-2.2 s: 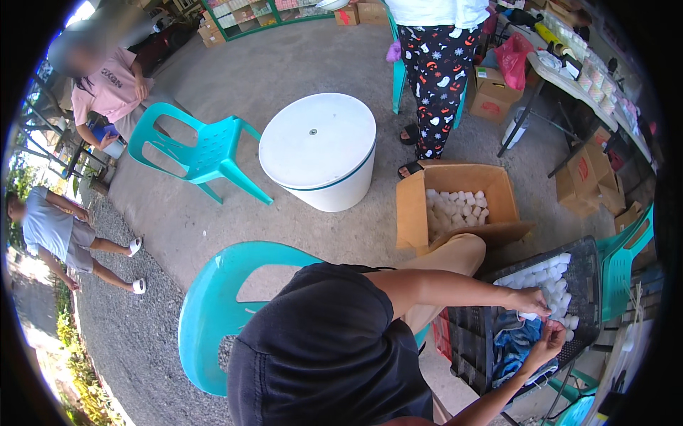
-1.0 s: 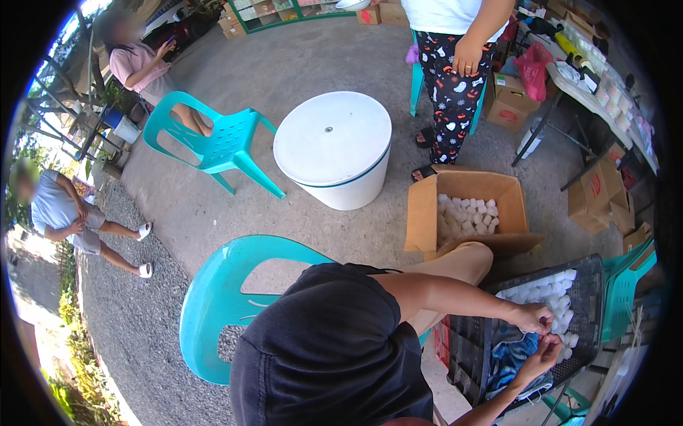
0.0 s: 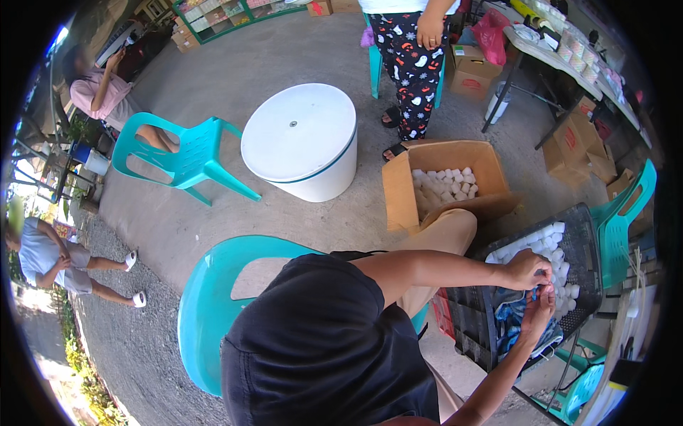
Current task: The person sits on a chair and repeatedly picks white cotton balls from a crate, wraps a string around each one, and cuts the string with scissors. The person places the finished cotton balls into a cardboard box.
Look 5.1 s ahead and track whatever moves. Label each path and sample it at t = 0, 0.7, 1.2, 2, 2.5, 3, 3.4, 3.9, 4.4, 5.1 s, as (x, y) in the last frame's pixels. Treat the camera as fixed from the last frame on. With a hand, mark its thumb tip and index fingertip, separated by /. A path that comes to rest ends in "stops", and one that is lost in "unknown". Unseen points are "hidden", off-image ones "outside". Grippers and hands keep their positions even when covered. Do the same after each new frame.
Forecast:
small white cylinder: hidden (525, 288) (527, 288) (563, 255) (551, 254) (540, 253) (542, 272) (530, 295) stops
blue-handled scissors: hidden hidden hidden hidden hidden hidden (564, 352) (558, 359) (553, 349) (541, 343)
left hand: (546, 282)/(545, 278) (549, 284)/(550, 288) (550, 271)/(547, 278) (563, 267)/(569, 259) (554, 266)/(556, 258) (541, 263)/(544, 257) (542, 283)/(543, 278) (529, 308)/(537, 295) (520, 310)/(535, 293) (520, 308)/(531, 296)
right hand: (548, 288)/(546, 281) (551, 287)/(546, 286) (540, 292)/(540, 295) (499, 322)/(506, 318) (499, 331)/(505, 322) (504, 336)/(519, 317) (550, 366)/(569, 348) (553, 345)/(574, 345) (544, 333)/(566, 335) (533, 329)/(557, 328)

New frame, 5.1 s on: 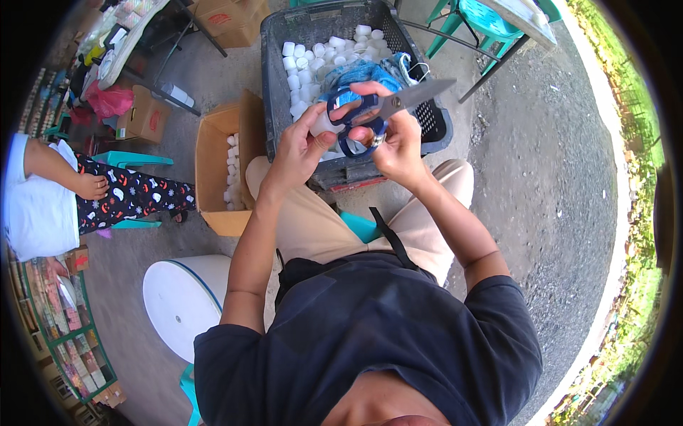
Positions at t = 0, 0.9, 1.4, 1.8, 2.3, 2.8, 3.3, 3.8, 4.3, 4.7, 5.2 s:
small white cylinder: (323, 124) (325, 118) (328, 117) (285, 84) (266, 101) hidden hidden hidden hidden hidden hidden
blue-handled scissors: (379, 111) (376, 134) (382, 132) (370, 135) (330, 147) hidden hidden hidden hidden hidden hidden
blue patterned towel: (363, 80) (363, 80) (363, 80) (363, 80) (363, 80) (351, 103) (360, 101) (367, 101) (359, 71) (358, 82) (360, 76)
left hand: (335, 134)/(331, 111) (329, 125)/(334, 111) (332, 123)/(334, 109) (276, 89)/(286, 70) (255, 107)/(262, 89) (215, 169)/(208, 167) (306, 103)/(306, 100) (305, 103)/(306, 92) (322, 49)/(335, 54) (324, 53)/(336, 59) (319, 50)/(339, 52)
right hand: (356, 125)/(362, 86) (381, 155)/(371, 120) (392, 151)/(383, 119) (380, 139)/(351, 140) (329, 129)/(314, 151) (354, 85)/(345, 77) (363, 79)/(359, 73) (343, 75)/(346, 73) (359, 42)/(356, 30) (342, 57)/(341, 55) (346, 54)/(333, 42)

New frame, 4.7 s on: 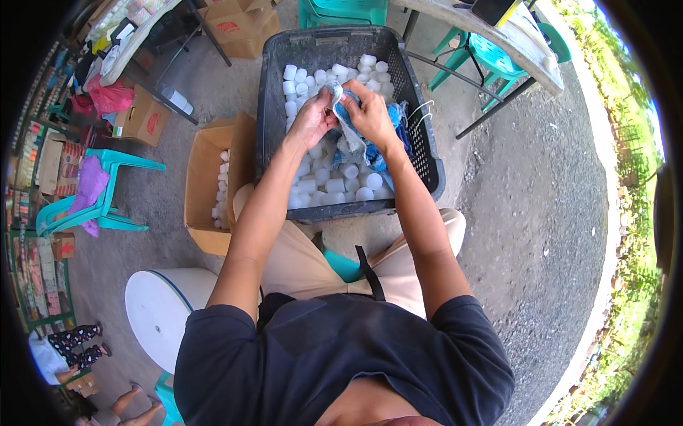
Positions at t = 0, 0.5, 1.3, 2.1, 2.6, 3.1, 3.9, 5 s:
small white cylinder: (336, 91) (334, 94) (353, 101) (332, 93) (318, 89) hidden hidden hidden
blue patterned towel: (356, 128) (359, 124) (366, 132) (363, 126) (365, 124) (344, 138) (356, 143) (344, 88)
left hand: (326, 88)/(338, 95) (321, 86)/(341, 91) (366, 113)/(358, 92) (356, 110)/(346, 70) (305, 82)/(321, 62) (325, 117)/(325, 95) (357, 196)/(346, 190) outside
right hand: (343, 97)/(343, 93) (348, 96)/(336, 80) (364, 85)/(354, 86) (359, 79)/(360, 79) (373, 79)/(382, 67) (355, 136)/(343, 119) (335, 102)/(330, 93) (423, 98)/(419, 91)

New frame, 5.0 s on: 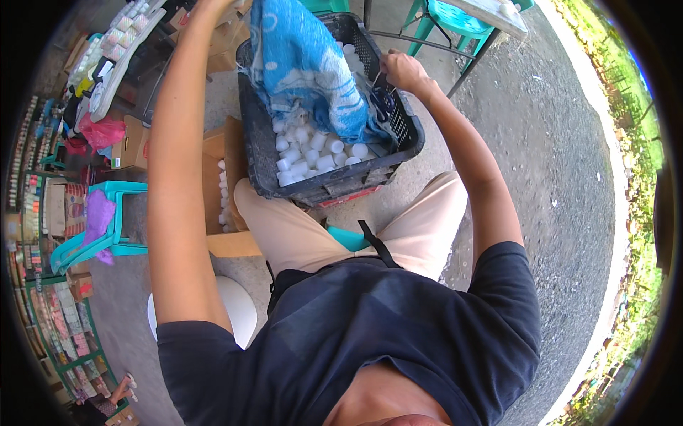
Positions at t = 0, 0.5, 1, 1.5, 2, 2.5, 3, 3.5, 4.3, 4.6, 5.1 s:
small white cylinder: hidden (332, 39) (315, 52) (296, 67) (249, 126) (251, 159) (312, 141) (305, 122) (305, 132) stops
blue patterned towel: (307, 72) (303, 98) stops
long white string: (380, 77) (358, 2) (389, 29) (414, 26) (360, 75) (360, 114) (333, 109) (333, 132) (331, 143) stops
left hand: outside (352, 15)/(353, 29) outside (330, 43)/(323, 57) (271, 99)/(274, 110) (272, 133)/(273, 138) (324, 105)/(327, 126) (286, 113)/(307, 113) (278, 123)/(311, 121) (277, 126)/(311, 123) (276, 130)/(310, 126)

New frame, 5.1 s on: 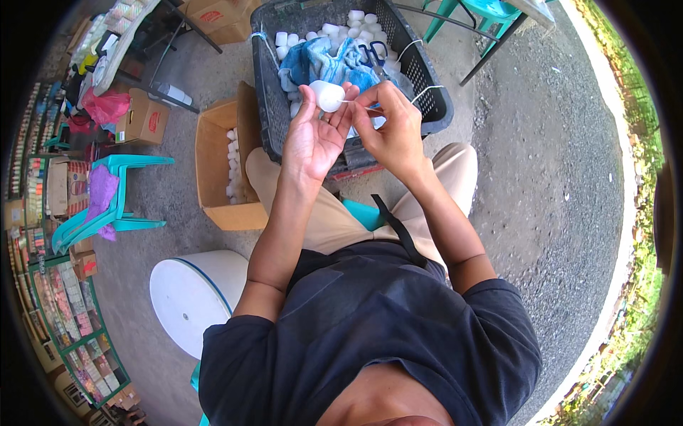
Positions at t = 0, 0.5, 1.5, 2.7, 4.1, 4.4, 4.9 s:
small white cylinder: (327, 96) (329, 99) (336, 106) (337, 104) (347, 119) (345, 131) (351, 130)
long white string: (361, 105) (428, 88) (426, 91) (426, 90) (440, 100) (439, 98) (434, 100)
left hand: (298, 86)/(335, 85) (303, 89)/(332, 90) (313, 97)/(323, 93) (317, 98)/(326, 87) (351, 92)/(352, 92) (355, 100)/(357, 103) (346, 107)/(346, 106)
right hand: (357, 106)/(367, 103) (360, 109)/(358, 102) (351, 119)/(358, 102) (357, 113)/(360, 101) (367, 96)/(372, 94) (375, 116)/(376, 112) (358, 110)/(359, 109)

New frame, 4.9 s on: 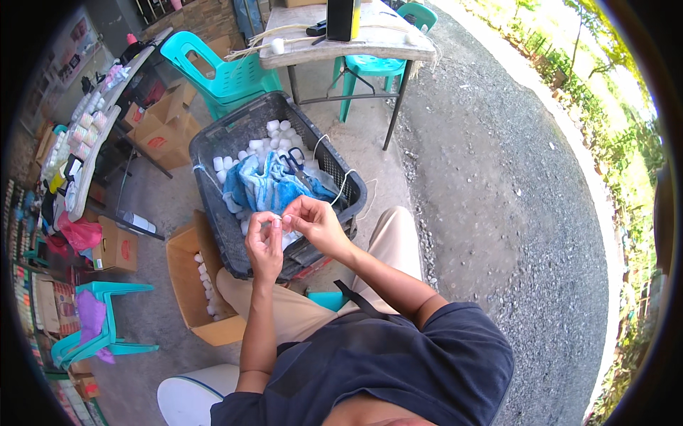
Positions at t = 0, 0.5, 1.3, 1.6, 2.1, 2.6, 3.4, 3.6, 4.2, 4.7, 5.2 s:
small white cylinder: (286, 239) (291, 239) (283, 244) (282, 247) (275, 245) (250, 215) (238, 238) (236, 235) (265, 224) (271, 230) (267, 234)
blue-handled scissors: (296, 165) (296, 165) (296, 165) (296, 165) (296, 165) (296, 165) (288, 158) (311, 138) (297, 194) (306, 194) (310, 198)
long white string: (340, 190) (344, 186) (340, 190) (339, 193) (337, 194) (310, 190) (290, 223) (289, 222) (279, 241) stops
left hand: (276, 222)/(276, 221) (282, 221)/(280, 222) (273, 221)/(276, 222) (272, 222)/(276, 222) (264, 218)/(271, 225) (235, 220)/(250, 204) (239, 243)/(243, 229) (240, 235)/(243, 226) (270, 229)/(268, 213) (274, 234)/(271, 218) (273, 234)/(269, 217)
right hand: (285, 221)/(286, 220) (287, 222)/(289, 219) (283, 223)/(289, 221) (283, 225)/(288, 226) (280, 217)/(278, 230) (269, 229)/(271, 225) (295, 155)/(292, 154) (317, 136)/(313, 131) (283, 214)/(283, 189) (288, 214)/(286, 197) (290, 220)/(289, 202)

